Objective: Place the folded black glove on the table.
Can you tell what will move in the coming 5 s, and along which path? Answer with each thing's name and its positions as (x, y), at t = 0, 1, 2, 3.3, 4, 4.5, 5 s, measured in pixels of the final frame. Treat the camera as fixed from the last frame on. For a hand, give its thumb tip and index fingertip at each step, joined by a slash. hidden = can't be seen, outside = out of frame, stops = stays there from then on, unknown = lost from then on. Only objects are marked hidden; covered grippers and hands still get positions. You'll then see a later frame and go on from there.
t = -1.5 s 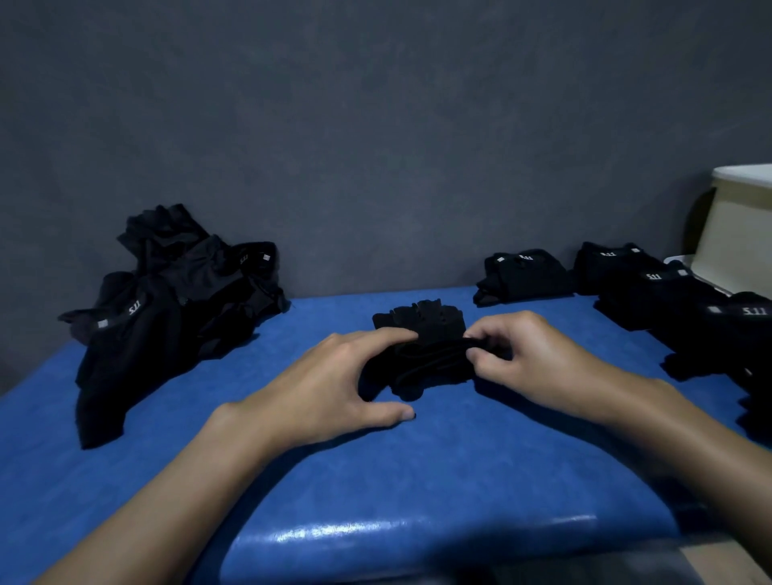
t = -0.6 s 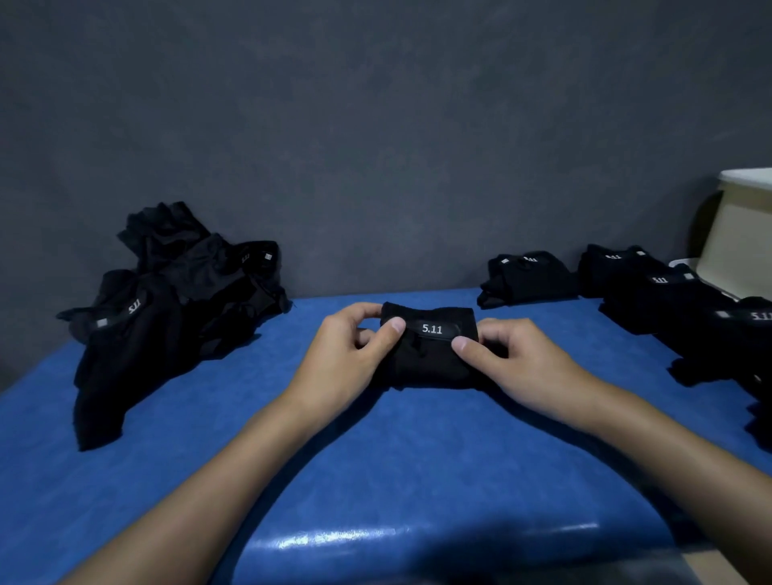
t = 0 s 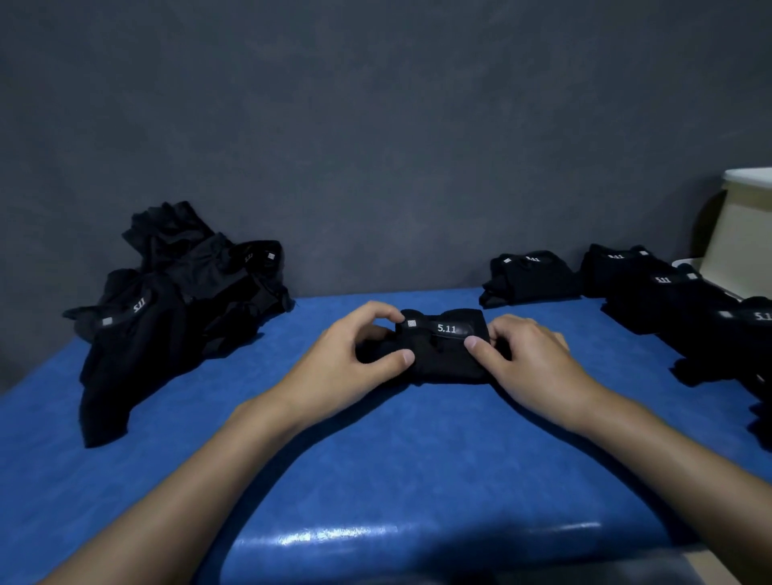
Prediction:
folded black 5.11 gloves: (443, 347) (552, 320) (567, 314) stops
black fingerless glove: (211, 275) (211, 275) (211, 275) (205, 267) (251, 265) (247, 264) (253, 250)
left hand: (410, 354)/(405, 326) (549, 323)/(530, 305) (465, 326)/(450, 311) (225, 296)/(222, 270) (230, 278)/(224, 251) (223, 272)/(228, 261) (221, 239)/(209, 204)
right hand: (467, 336)/(499, 357) (580, 360)/(585, 330) (516, 346)/(516, 306) (258, 283)/(231, 259) (299, 267)/(262, 252) (277, 276)/(261, 257) (278, 222)/(270, 211)

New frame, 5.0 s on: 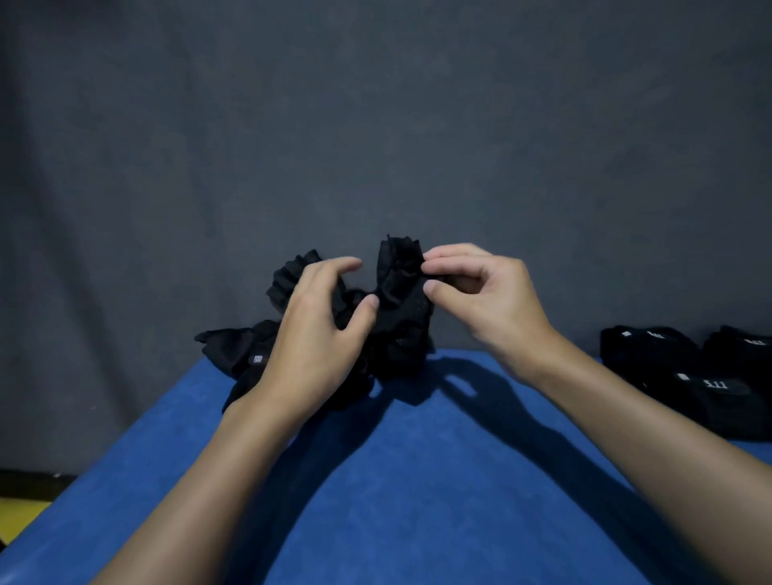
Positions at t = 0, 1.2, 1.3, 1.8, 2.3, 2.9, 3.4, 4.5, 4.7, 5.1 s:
black fingerless glove: (402, 308) (523, 453) (523, 454) (530, 455) (546, 462) (529, 447) (524, 449) (527, 449) (537, 451) (524, 446)
left hand: (372, 294)/(362, 260) (484, 408)/(485, 406) (475, 408)/(480, 412) (513, 453)/(476, 396) (523, 452)/(501, 395) (525, 484)/(511, 421) (524, 480)/(506, 401) (539, 489)/(497, 399) (542, 457)/(512, 398) (534, 481)/(493, 399)
right hand: (427, 283)/(420, 271) (542, 439)/(536, 399) (544, 446)/(539, 402) (575, 504)/(551, 482) (591, 524)/(564, 466) (551, 529)/(527, 500) (553, 505)/(551, 511) (550, 478)/(534, 404) (547, 449)/(536, 385) (545, 470)/(533, 395)

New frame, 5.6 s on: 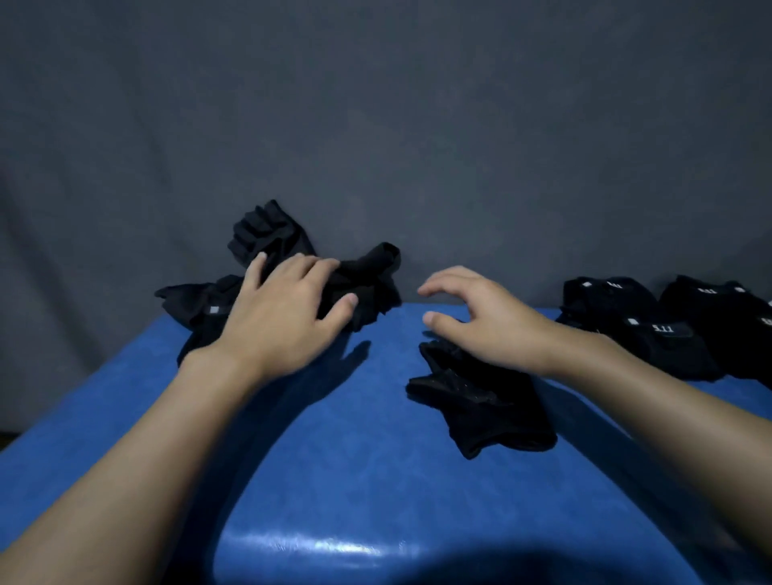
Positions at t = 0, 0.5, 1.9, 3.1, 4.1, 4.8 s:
black fingerless glove: (365, 283) (351, 283) (462, 317) (503, 358) (484, 374) (482, 379)
left hand: (353, 289)/(338, 261) (338, 302)/(331, 271) (439, 290)/(416, 242) (457, 344)/(463, 302) (453, 360)/(444, 334) (480, 399)/(459, 346)
right hand: (422, 314)/(414, 291) (375, 276)/(366, 258) (489, 296)/(493, 266) (522, 374)/(518, 317) (499, 390)/(507, 373) (492, 397)/(494, 350)

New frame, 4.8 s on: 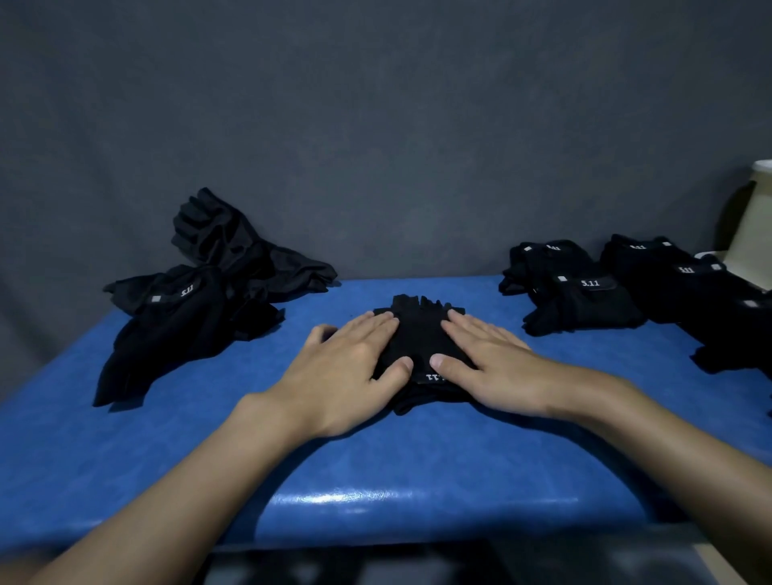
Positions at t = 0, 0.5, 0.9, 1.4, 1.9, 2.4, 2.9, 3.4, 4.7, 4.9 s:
black fingerless glove: (425, 393) (421, 384) (424, 380) (428, 381) (427, 381) (426, 383) (427, 379) (425, 373) (423, 335) (424, 334)
black fingerless glove: (420, 341) (416, 338) (417, 334) (421, 341) (420, 341) (417, 343) (418, 343) (418, 340) (423, 325) (424, 326)
left hand: (410, 358)/(402, 314) (360, 361)/(372, 349) (366, 356)/(377, 346) (388, 336)/(389, 317) (396, 359)/(393, 315) (407, 373)/(404, 325) (407, 369)/(404, 323) (417, 419)/(429, 350) (390, 310)/(378, 291) (389, 318)/(376, 300)
right hand: (430, 357)/(437, 315) (443, 390)/(432, 367) (444, 361)/(430, 354) (452, 329)/(443, 320) (451, 346)/(443, 327) (436, 361)/(417, 325) (458, 369)/(449, 358) (471, 377)/(445, 356) (443, 311)/(445, 317) (439, 313)/(455, 303)

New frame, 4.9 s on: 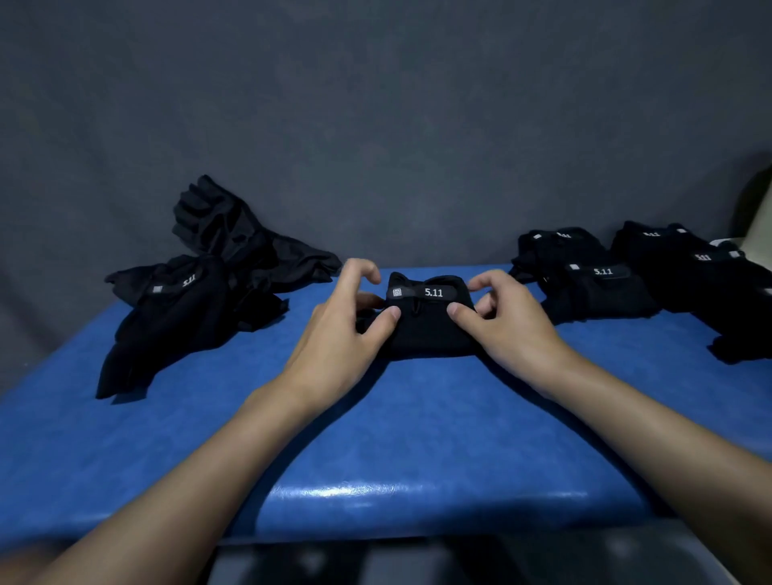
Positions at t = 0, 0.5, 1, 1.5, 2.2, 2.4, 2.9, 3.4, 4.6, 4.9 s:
black fingerless glove: (431, 324) (454, 345) (609, 370) (640, 341) (638, 334) (643, 332) (637, 323) stops
black fingerless glove: (431, 316) (455, 337) (609, 363) (640, 335) (638, 328) (642, 327) (637, 318) stops
black fingerless glove: (164, 318) (164, 318) (164, 318) (164, 318) (164, 318) (164, 318) (164, 318) (164, 318) (164, 283) (190, 250)
left hand: (396, 308)/(383, 290) (432, 368)/(418, 331) (603, 405)/(573, 350) (629, 361)/(608, 314) (625, 354)/(609, 307) (622, 344)/(602, 301) (410, 299)/(396, 280) (212, 274)/(203, 256) (117, 217)/(87, 188) (157, 218)/(158, 218)
right hand: (447, 303)/(463, 293) (474, 371)/(466, 305) (642, 402)/(636, 327) (660, 360)/(675, 309) (663, 354)/(678, 295) (660, 338)/(670, 277) (468, 299)/(473, 259) (277, 290)/(285, 272) (196, 226)/(196, 231) (216, 187)/(220, 187)

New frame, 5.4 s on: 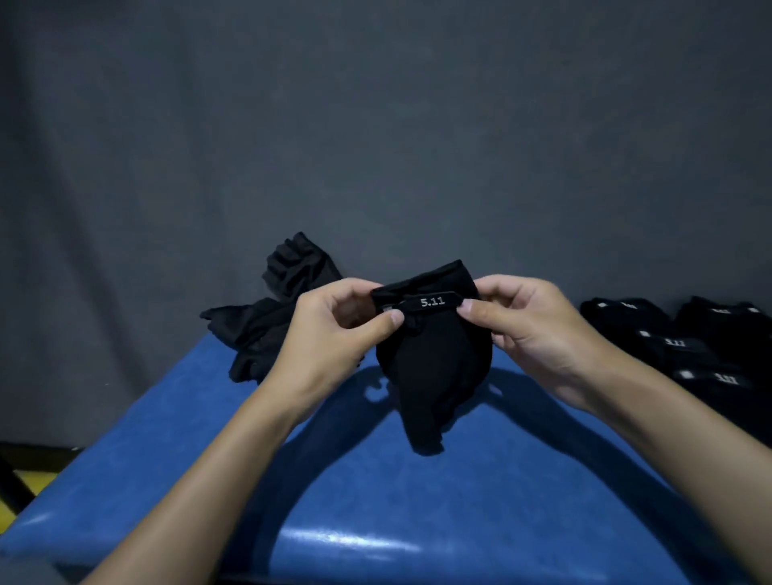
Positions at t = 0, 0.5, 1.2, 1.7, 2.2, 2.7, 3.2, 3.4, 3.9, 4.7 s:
black fingerless glove: (432, 350) (472, 340) (470, 394) (473, 391) (475, 393) (462, 393) (464, 392) (466, 395) (473, 411) (473, 411)
black fingerless glove: (256, 338) (256, 338) (256, 338) (256, 338) (256, 338) (256, 338) (256, 338) (256, 338) (279, 331) (302, 314)
left hand: (399, 314)/(398, 302) (450, 342)/(457, 321) (433, 378)/(438, 382) (467, 393)/(456, 368) (479, 421)/(455, 367) (465, 420)/(439, 355) (465, 414)/(442, 358) (443, 384)/(436, 351) (307, 328)/(304, 312) (273, 303)/(263, 280)
right hand: (457, 309)/(446, 301) (525, 351)/(502, 333) (491, 393)/(490, 377) (508, 445)/(499, 423) (516, 435)/(531, 436) (481, 414)/(477, 363) (491, 409)/(477, 361) (481, 391)/(471, 359) (367, 336)/(363, 324) (305, 290)/(300, 269)

